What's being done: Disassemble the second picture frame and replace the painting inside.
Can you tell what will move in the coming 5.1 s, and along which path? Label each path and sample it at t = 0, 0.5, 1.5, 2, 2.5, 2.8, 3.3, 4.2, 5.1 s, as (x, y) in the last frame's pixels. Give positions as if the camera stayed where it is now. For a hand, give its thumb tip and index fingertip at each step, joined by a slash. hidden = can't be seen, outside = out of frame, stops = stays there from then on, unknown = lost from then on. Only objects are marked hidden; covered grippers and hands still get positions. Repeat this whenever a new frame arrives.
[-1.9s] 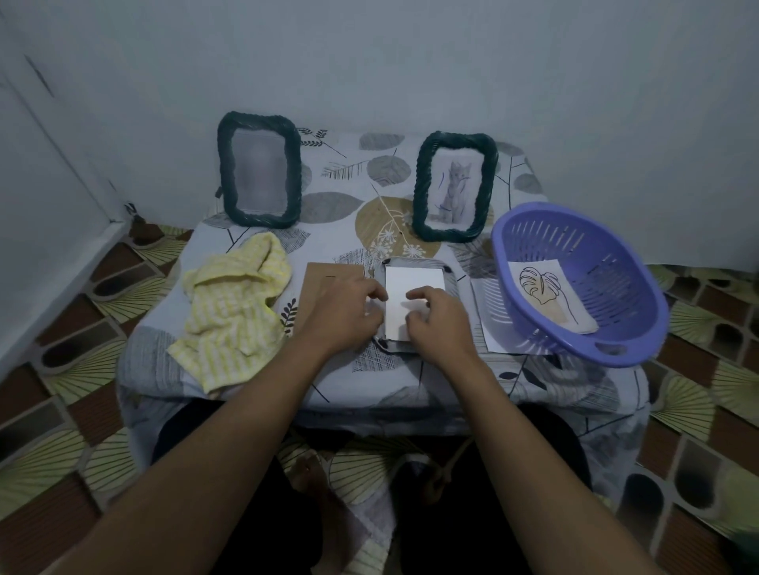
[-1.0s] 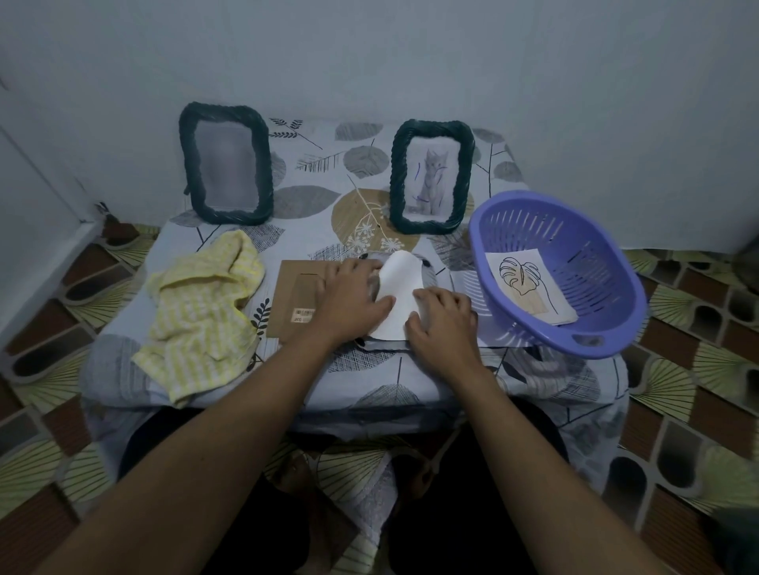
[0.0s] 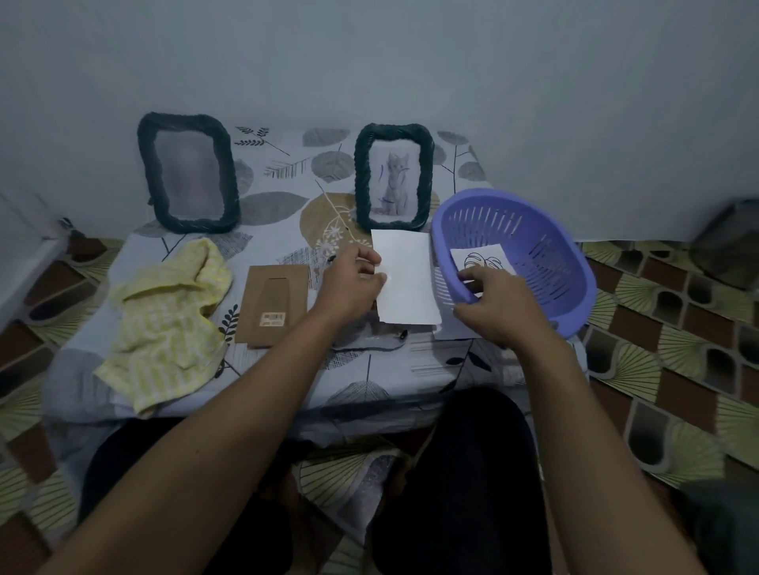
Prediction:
plain white picture sheet: (406, 277) (452, 290) (455, 317) stops
leaf drawing print: (484, 263) (484, 263) (486, 260) (480, 262) (476, 263) (475, 260) (400, 231) (356, 285) (360, 299)
left hand: (383, 275)/(377, 262) (428, 283)/(424, 275) (424, 248)/(428, 260) (445, 266)/(431, 261) (444, 266)/(432, 261) (445, 266)/(432, 261) (383, 266)/(385, 261) (331, 288)/(313, 261) (337, 296)/(328, 296)
right hand: (460, 305)/(454, 276) (478, 295)/(467, 255) (485, 278)/(457, 271) (467, 287)/(487, 268) (484, 293)/(488, 289) (466, 278)/(487, 282) (422, 239)/(430, 244) (382, 289)/(391, 284) (386, 299)/(394, 286)

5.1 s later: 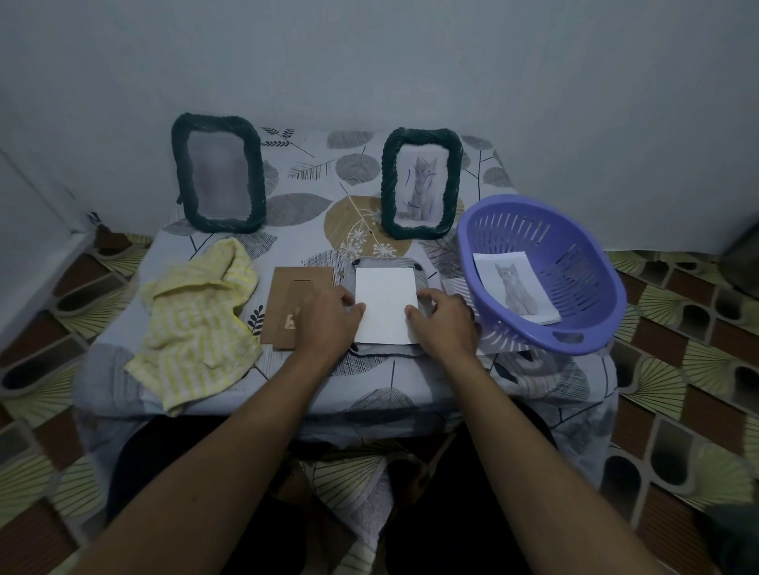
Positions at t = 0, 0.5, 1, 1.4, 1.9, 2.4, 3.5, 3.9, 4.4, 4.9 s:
brown cardboard frame backing: (293, 305) (293, 305) (305, 297) (302, 304) (307, 279) (376, 284) (388, 300) (386, 304) stops
left hand: (361, 300)/(352, 299) (363, 299)/(355, 301) (307, 296)/(300, 292) (283, 310)/(264, 305) (267, 281)/(269, 272) (347, 287)/(340, 279) (366, 297)/(355, 292) (365, 301)/(357, 297) (365, 304)/(353, 295) (348, 291)/(356, 278)
right hand: (410, 305)/(418, 291) (411, 303)/(419, 290) (371, 306)/(363, 292) (327, 321)/(327, 316) (339, 299)/(332, 288) (407, 302)/(411, 290) (431, 315)/(419, 303) (418, 323)/(418, 306) (419, 324)/(420, 306) (412, 304)/(415, 290)

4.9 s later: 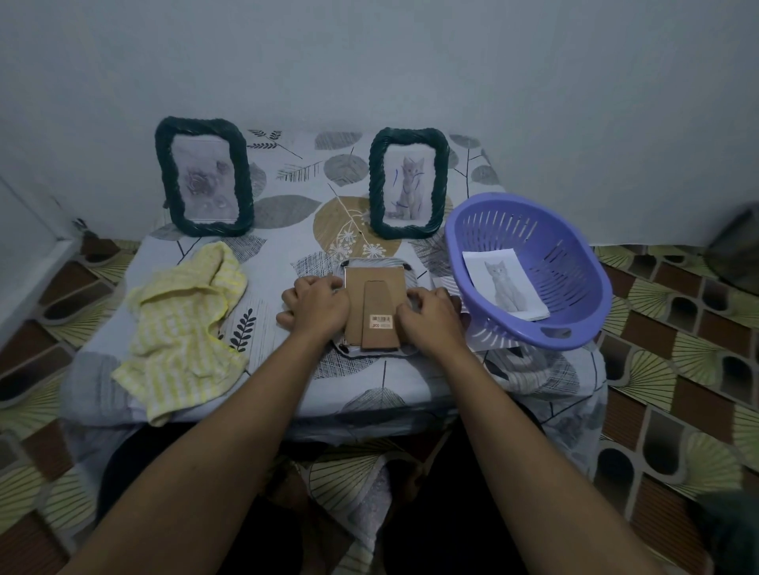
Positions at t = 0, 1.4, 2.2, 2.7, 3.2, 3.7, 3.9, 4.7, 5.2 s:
left hand: (338, 292)/(346, 279) (341, 269)/(343, 259) (348, 264)/(349, 266) (351, 264)/(356, 265) (330, 274)/(327, 257) (352, 308)/(327, 277) (358, 314)/(329, 279) stops
right hand: (402, 303)/(405, 290) (381, 298)/(383, 274) (381, 298)/(383, 274) (380, 298)/(383, 274) (381, 299)/(383, 275) (377, 298)/(382, 274) (376, 299)/(382, 277) (395, 284)/(407, 269) (393, 283)/(402, 269)

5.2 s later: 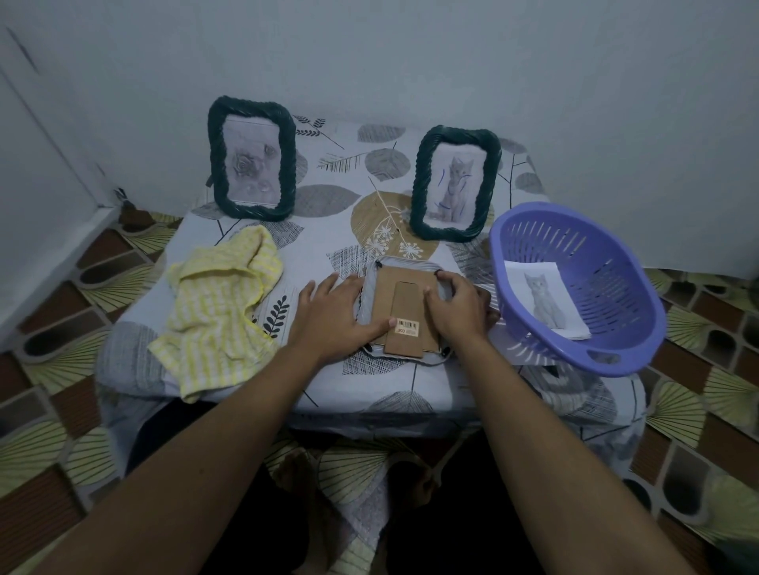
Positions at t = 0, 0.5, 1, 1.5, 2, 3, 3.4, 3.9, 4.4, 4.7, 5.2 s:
left hand: (395, 316)/(365, 274) (395, 316)/(365, 274) (385, 319)/(374, 274) (381, 347)/(372, 341) (379, 347)/(374, 347) (392, 312)/(360, 278) stops
right hand: (429, 285)/(439, 272) (423, 296)/(430, 272) (416, 306)/(421, 281) (417, 308)/(421, 282) (417, 308)/(421, 283) (418, 307)/(421, 283) (418, 307)/(419, 284) (435, 346)/(446, 327) (440, 349)/(448, 346) (439, 348)/(442, 345) (438, 346)/(434, 345)

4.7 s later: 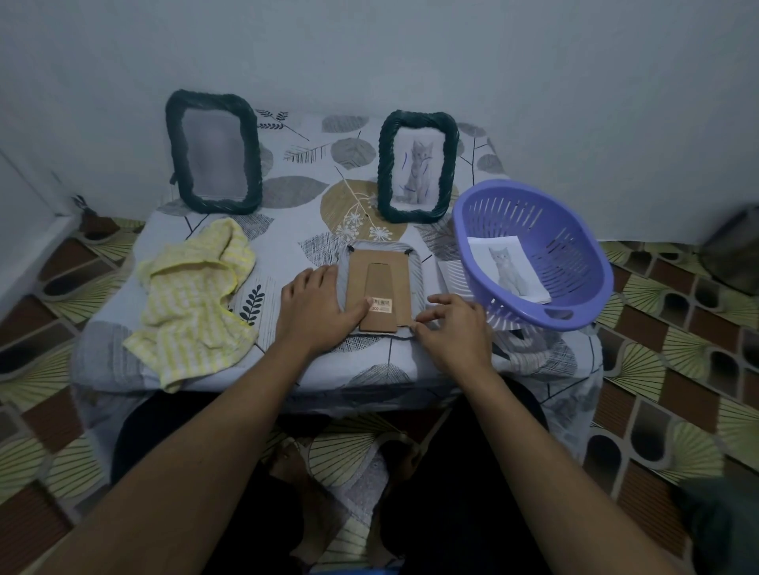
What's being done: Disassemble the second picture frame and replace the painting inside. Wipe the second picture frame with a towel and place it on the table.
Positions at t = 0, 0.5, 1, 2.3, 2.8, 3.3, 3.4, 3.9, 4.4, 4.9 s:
grey picture frame: (379, 290) (380, 291) (379, 291) (342, 278) (368, 278) (369, 280) (375, 281) (351, 287) (324, 286) (323, 267)
leaf drawing print: hidden hidden hidden hidden hidden hidden hidden (351, 284) (323, 281) (324, 263)
brown cardboard frame backing: (379, 290) (380, 291) (378, 291) (344, 280) (366, 308) (369, 319) hidden hidden hidden hidden
yellow checked towel: (193, 302) (193, 302) (193, 302) (193, 302) (193, 302) (193, 302) (193, 302) (193, 302) (193, 290) (282, 262)
left hand: (367, 295)/(333, 263) (367, 295)/(333, 263) (368, 296)/(333, 271) (329, 235)/(328, 233) (351, 278)/(352, 274) (357, 299)/(347, 281) (344, 296)/(341, 281) (300, 289)/(302, 277) (228, 289)/(204, 266) (271, 251)/(277, 248)
right hand: (413, 322)/(415, 319) (411, 320)/(407, 320) (428, 305)/(413, 288) (363, 256)/(353, 250) (393, 234)/(381, 239) (364, 248)/(379, 242) (379, 251)/(378, 246) (376, 274)/(369, 272) (349, 272)/(348, 257) (338, 228)/(331, 239)

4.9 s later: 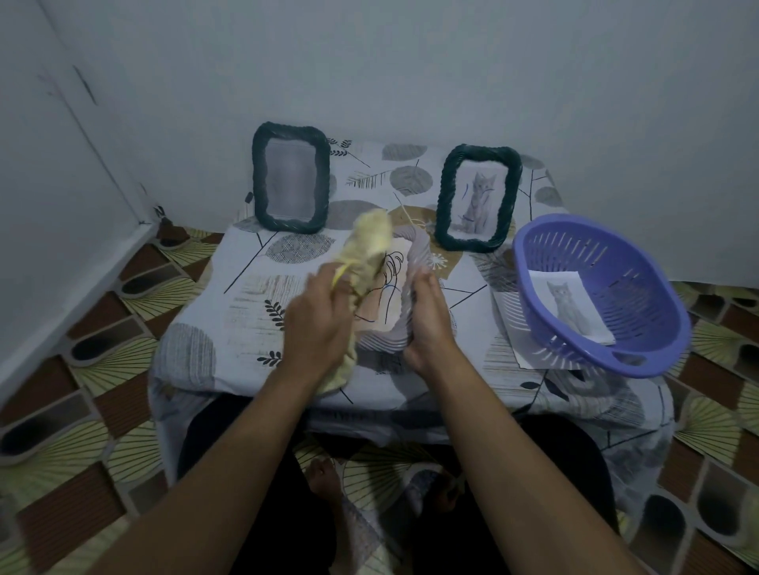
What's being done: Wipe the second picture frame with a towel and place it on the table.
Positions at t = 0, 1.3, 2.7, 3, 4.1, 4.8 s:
grey picture frame: (385, 290) (418, 263) (381, 293) (374, 299) (403, 296) (396, 291)
leaf drawing print: (387, 287) hidden (382, 287) (373, 290) (405, 272) (395, 285)
yellow checked towel: (353, 285) (376, 325) (354, 355) (343, 331) (363, 323) (367, 350)
left hand: (343, 273)/(346, 270) (395, 325)/(394, 277) (323, 286)/(343, 317) (330, 257)/(333, 277) (397, 319)/(394, 272) (368, 297)/(337, 268)
right hand: (404, 255)/(394, 264) (425, 274)/(407, 287) (424, 272)/(420, 265) (410, 263)/(404, 258) (437, 275)/(418, 270) (444, 262)/(426, 279)

